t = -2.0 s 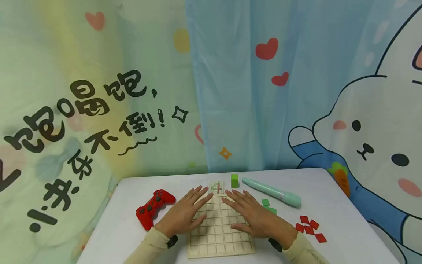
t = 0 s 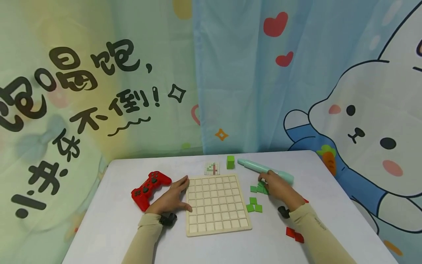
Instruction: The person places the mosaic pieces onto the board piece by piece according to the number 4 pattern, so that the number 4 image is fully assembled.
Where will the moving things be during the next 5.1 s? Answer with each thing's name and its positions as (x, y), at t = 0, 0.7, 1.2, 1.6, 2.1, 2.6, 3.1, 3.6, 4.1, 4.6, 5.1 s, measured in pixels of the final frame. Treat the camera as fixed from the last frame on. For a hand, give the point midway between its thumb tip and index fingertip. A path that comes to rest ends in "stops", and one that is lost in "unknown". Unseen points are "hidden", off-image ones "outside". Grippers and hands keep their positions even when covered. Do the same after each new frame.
dark green square tile: (262, 183) (260, 182) (240, 178) (220, 179) stops
light green square tile: (258, 208) (258, 208) (258, 208) (258, 208) (258, 208) (258, 208) (258, 208) (258, 208) (259, 207) (258, 197) (219, 185)
right hand: (264, 182) (261, 183) (242, 178) (223, 179) (222, 179) (254, 170) (267, 195) (263, 204) (263, 206) (261, 196) (223, 184)

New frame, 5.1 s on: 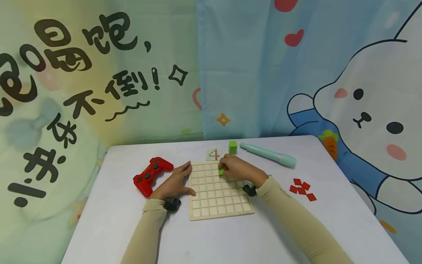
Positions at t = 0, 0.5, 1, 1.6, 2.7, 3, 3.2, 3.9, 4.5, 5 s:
right hand: (226, 171) (220, 171) (219, 171) (219, 173) (265, 180) (262, 184) (262, 184) (261, 183) (261, 183) (252, 176)

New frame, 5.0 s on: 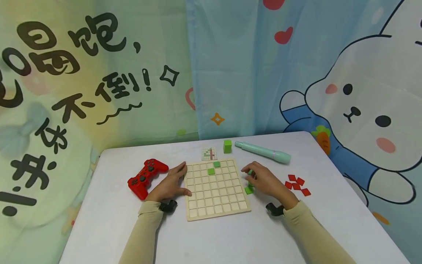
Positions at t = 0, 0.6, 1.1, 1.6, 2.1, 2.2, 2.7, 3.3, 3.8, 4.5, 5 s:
light green square tile: (211, 172) (210, 171) (211, 170) (211, 171) (210, 172) (211, 172) (217, 170) (260, 184) stops
dark green square tile: (264, 175) (264, 175) (264, 175) (264, 175) (264, 175) (264, 175) (264, 175) hidden hidden (265, 175) (238, 167)
right hand: (247, 174) (214, 170) (214, 170) (214, 171) (214, 171) (214, 171) (223, 168) (262, 179) (263, 178) (269, 174) (242, 167)

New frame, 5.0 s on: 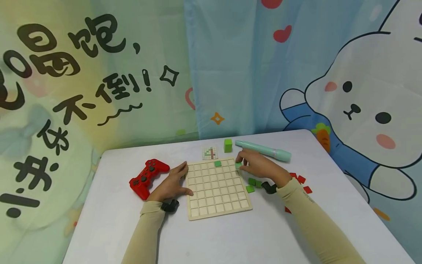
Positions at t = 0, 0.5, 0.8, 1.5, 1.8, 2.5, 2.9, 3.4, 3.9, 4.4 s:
light green square tile: (258, 184) (258, 184) (258, 184) (258, 184) (258, 184) (259, 183) (259, 182) (225, 174) (207, 178) (206, 178)
dark green square tile: (239, 166) (214, 169) stops
right hand: (242, 166) (218, 169) (216, 170) (233, 158) (266, 166) (262, 183) (262, 180) (229, 172) (211, 177) (210, 177)

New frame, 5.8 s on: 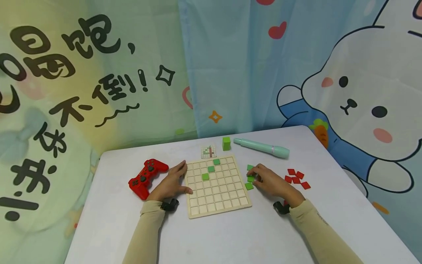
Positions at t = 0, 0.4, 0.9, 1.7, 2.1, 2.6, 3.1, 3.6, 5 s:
dark green square tile: hidden hidden (258, 170) (212, 180) (200, 185) stops
light green square tile: (249, 186) (249, 186) (249, 186) (249, 186) (249, 186) (249, 186) (249, 186) (249, 186) (201, 192)
right hand: (254, 178) (255, 176) (260, 169) (216, 179) (205, 185) (204, 183) (251, 172) (253, 185) (206, 193)

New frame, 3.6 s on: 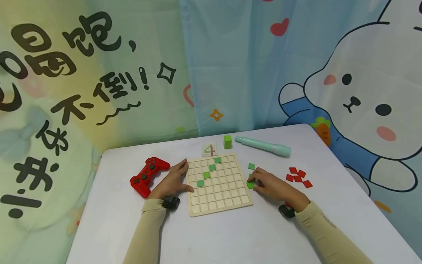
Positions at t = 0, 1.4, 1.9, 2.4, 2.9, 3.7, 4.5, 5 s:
light green square tile: (251, 185) (203, 191) stops
light green square tile: (252, 177) (252, 177) (252, 177) (252, 177) (252, 176) (243, 173) (211, 189) (210, 189)
right hand: (254, 184) (207, 191) (207, 189) (250, 168) (257, 175) (249, 173) (218, 186) (216, 188)

